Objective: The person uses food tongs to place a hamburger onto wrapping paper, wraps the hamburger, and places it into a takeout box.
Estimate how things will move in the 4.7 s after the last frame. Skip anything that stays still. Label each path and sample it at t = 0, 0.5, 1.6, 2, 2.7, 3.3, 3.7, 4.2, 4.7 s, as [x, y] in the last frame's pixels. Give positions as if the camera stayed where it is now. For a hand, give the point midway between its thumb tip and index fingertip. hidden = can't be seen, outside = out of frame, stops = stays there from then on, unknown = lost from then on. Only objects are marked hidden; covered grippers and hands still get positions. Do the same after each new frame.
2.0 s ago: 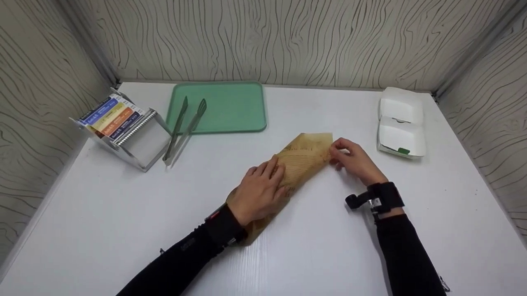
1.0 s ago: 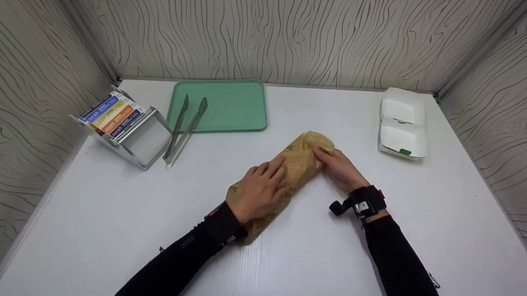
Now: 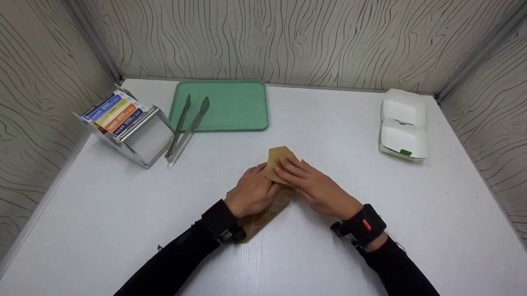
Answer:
hamburger in brown wrapping paper: [278, 183] [277, 184] [277, 187] [281, 184] [287, 179] [287, 181] [289, 172] [297, 162] [300, 165]
left hand: [287, 178] [286, 176] [281, 185] [278, 193] [273, 191] [280, 186] [288, 177] [291, 168] [297, 159]
right hand: [291, 186] [288, 190] [293, 187] [298, 185] [308, 182] [308, 188] [297, 196] [305, 179] [315, 184]

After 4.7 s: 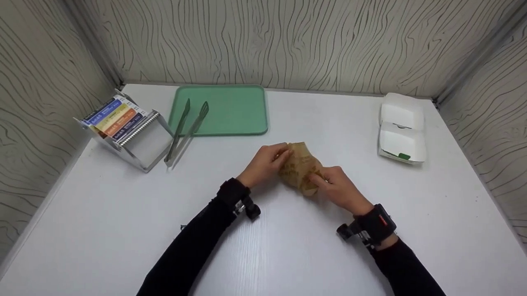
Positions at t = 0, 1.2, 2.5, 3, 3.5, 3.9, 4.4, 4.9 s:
hamburger in brown wrapping paper: [299, 169] [299, 170] [297, 180] stops
left hand: [296, 162] [290, 160] [300, 168] [295, 173] [303, 175] [303, 191] stops
right hand: [313, 188] [319, 183] [299, 183] [300, 189] [302, 190] [303, 190] [302, 193] [304, 194]

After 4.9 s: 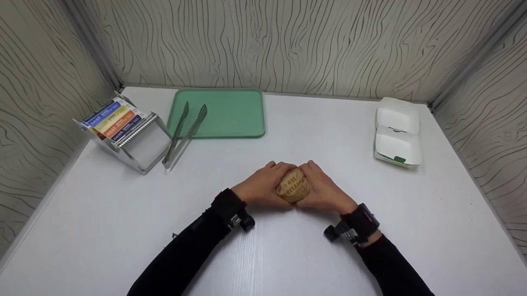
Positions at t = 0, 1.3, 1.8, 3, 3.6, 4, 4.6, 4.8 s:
left hand: [301, 195] [304, 196] [304, 196] [304, 196] [303, 196] [273, 158] [142, 150] [143, 159]

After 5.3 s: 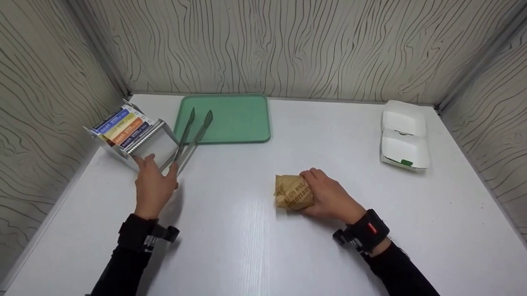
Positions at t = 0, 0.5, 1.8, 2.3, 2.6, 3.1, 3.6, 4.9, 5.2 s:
left hand: [171, 166] [160, 167] [161, 173] [160, 170] [165, 165] [164, 168] [165, 169] [169, 178] [169, 179]

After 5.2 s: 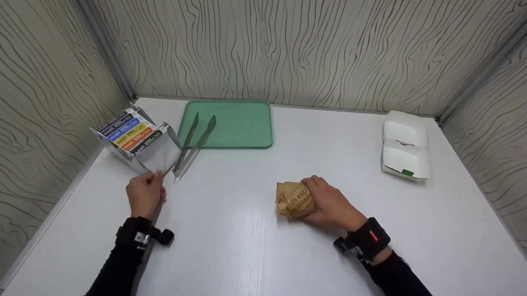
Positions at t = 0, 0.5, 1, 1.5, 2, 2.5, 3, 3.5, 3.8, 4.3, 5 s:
black label sticker: [146, 143] [146, 143] [146, 143] [151, 140] [162, 133] [279, 169] [292, 174] [291, 171] [295, 174] [297, 177] [292, 184]
left hand: [171, 182] [169, 183] [144, 163] [144, 157] [169, 149] [267, 173] [285, 177] [284, 174] [290, 175] [290, 174] [295, 179]
right hand: [304, 210] [304, 211] [305, 210] [305, 210] [305, 211] [303, 207] [304, 199] [303, 200] [304, 200] [304, 200] [297, 211]

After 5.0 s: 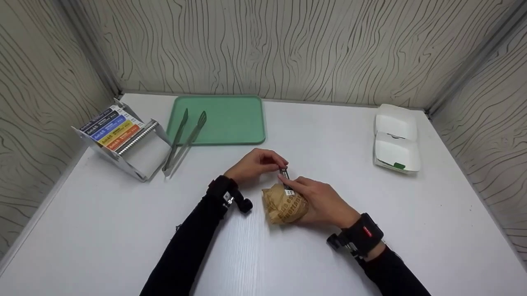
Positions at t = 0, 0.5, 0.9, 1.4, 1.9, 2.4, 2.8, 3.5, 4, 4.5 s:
hamburger in brown wrapping paper: [286, 204] [285, 204] [285, 205] [289, 193] [291, 187] stops
black label sticker: [287, 181] [286, 178] [286, 182] [294, 180] [297, 177] stops
left hand: [288, 175] [289, 177] [287, 183] [291, 187] [293, 186] [292, 190] [293, 185] [298, 192] [299, 192] [302, 197]
right hand: [291, 207] [291, 209] [289, 209] [294, 196] [297, 188] [298, 188] [299, 188] [298, 193] stops

